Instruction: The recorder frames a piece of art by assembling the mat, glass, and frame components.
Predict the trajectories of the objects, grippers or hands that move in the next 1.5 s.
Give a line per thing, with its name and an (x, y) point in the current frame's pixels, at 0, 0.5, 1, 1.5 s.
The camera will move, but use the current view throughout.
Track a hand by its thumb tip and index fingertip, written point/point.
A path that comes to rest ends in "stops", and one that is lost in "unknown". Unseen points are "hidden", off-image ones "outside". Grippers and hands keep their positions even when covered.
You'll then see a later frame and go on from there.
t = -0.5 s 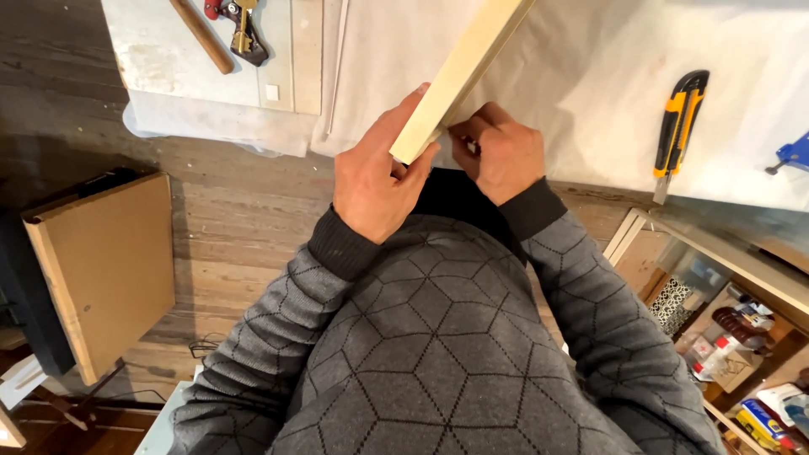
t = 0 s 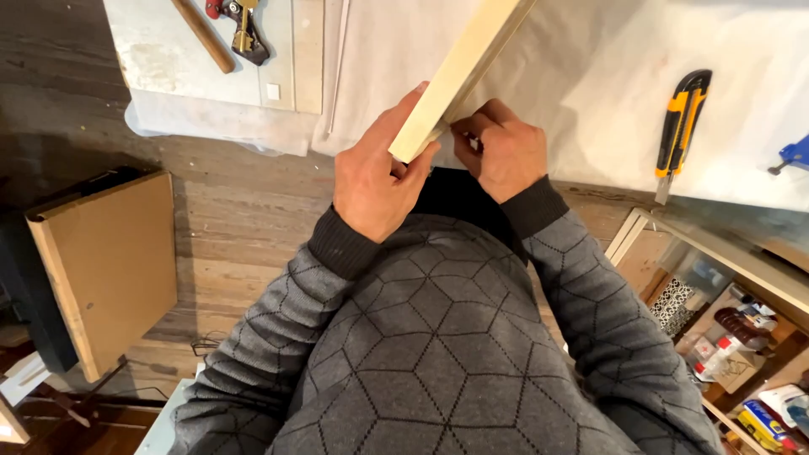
light wooden picture frame with dark artwork: (465, 66) (467, 65) (464, 66) (442, 28)
left hand: (433, 148)/(420, 82) (434, 147)/(422, 84) (432, 150)/(421, 87) (396, 112)/(362, 61)
right hand: (456, 137)/(458, 131) (457, 140)/(457, 132) (459, 141)/(458, 132) (552, 106)/(557, 98)

